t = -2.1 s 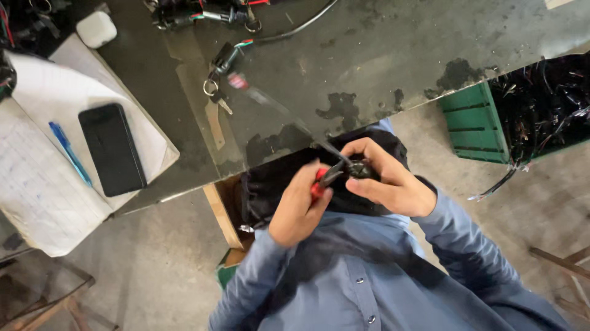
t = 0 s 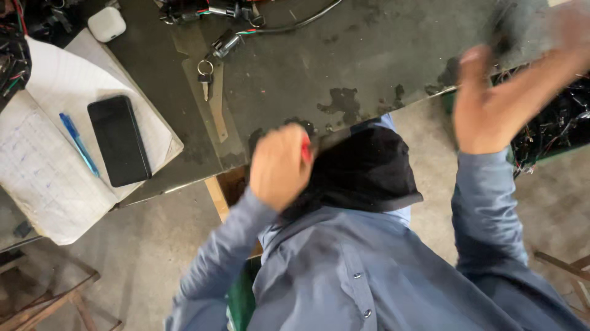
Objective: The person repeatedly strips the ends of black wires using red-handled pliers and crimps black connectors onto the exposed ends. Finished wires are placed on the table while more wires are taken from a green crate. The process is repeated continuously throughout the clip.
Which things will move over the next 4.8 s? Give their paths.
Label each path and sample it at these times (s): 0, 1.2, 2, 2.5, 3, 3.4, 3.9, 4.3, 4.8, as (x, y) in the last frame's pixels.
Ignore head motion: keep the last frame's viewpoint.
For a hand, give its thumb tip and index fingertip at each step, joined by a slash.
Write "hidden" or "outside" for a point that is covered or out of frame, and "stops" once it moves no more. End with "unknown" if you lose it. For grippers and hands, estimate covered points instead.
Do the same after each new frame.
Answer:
red-handled pliers: (306, 147) (298, 64) stops
black ignition switch with cable and white connector: (265, 31) (353, 154) (279, 154) (307, 168) (344, 175) (261, 151) (324, 157) (350, 180) (263, 143)
left hand: (316, 154)/(304, 144) (331, 171)/(340, 173) (273, 159)/(292, 167) (295, 181)/(315, 185) (327, 181)/(328, 190) (248, 161)/(273, 163) (319, 170)/(322, 177) (356, 187)/(353, 187) (266, 149)/(284, 162)
right hand: (433, 84)/(442, 61) (392, 125)/(360, 107) (310, 186)/(309, 171) (318, 159)/(307, 167) (418, 151)/(389, 167) (315, 188)/(316, 170) (346, 173)/(344, 150) (431, 127)/(398, 168) (318, 182)/(314, 173)

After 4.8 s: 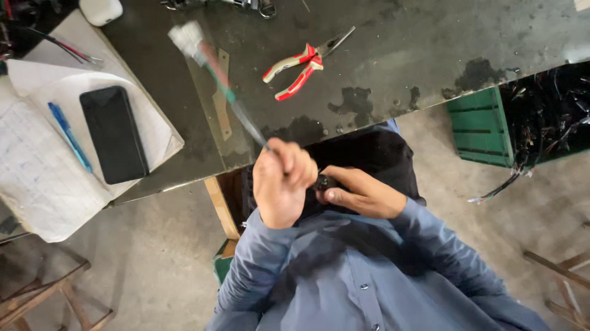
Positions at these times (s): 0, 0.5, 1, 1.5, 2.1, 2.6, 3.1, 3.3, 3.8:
red-handled pliers: (310, 60) (310, 60) (310, 60) (310, 60) (310, 60) (332, 197) (314, 184) (312, 180) (317, 180)
black ignition switch with cable and white connector: (268, 149) (297, 143) (294, 144) (288, 157) (358, 150) (359, 146) (320, 145) (317, 141) (315, 140)
left hand: (271, 156)/(289, 169) (319, 166)/(310, 149) (318, 165)/(307, 144) (324, 167)/(325, 154) (338, 148)/(319, 112) (340, 203)/(333, 191) (325, 192)/(317, 181) (316, 188)/(309, 176) (326, 185)/(313, 181)
right hand: (323, 190)/(318, 180) (326, 176)/(332, 155) (325, 173)/(322, 153) (328, 172)/(332, 160) (363, 178)/(359, 159) (366, 178)/(363, 153) (337, 174)/(333, 151) (335, 171)/(333, 152) (339, 167)/(335, 149)

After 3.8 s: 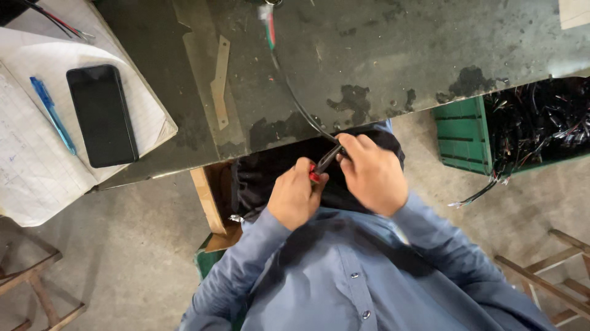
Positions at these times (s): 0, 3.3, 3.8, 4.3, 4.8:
red-handled pliers: (317, 170) (292, 74) (290, 72) (289, 74) (297, 80)
left hand: (324, 177)/(311, 171) (305, 89)/(279, 64) (304, 85)/(276, 60) (303, 86)/(276, 62) (305, 96)/(288, 70)

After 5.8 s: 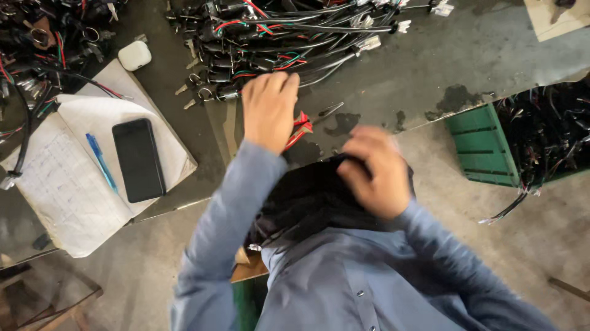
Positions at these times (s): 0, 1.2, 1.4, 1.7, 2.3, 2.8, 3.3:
black ignition switch with cable and white connector: (272, 89) (312, 151) (281, 170) (284, 145) (282, 153) (276, 162) (290, 159)
left hand: (295, 97)/(295, 85) (310, 158)/(323, 168) (265, 170)/(287, 170) (277, 142)/(289, 128) (309, 166)/(297, 150) (323, 179)/(316, 151) (314, 190)/(319, 178)
right hand: (345, 167)/(350, 147) (343, 160)/(330, 140) (317, 183)/(319, 169) (324, 177)/(326, 155) (321, 177)/(320, 154) (321, 183)/(320, 162) (325, 190)/(324, 186)

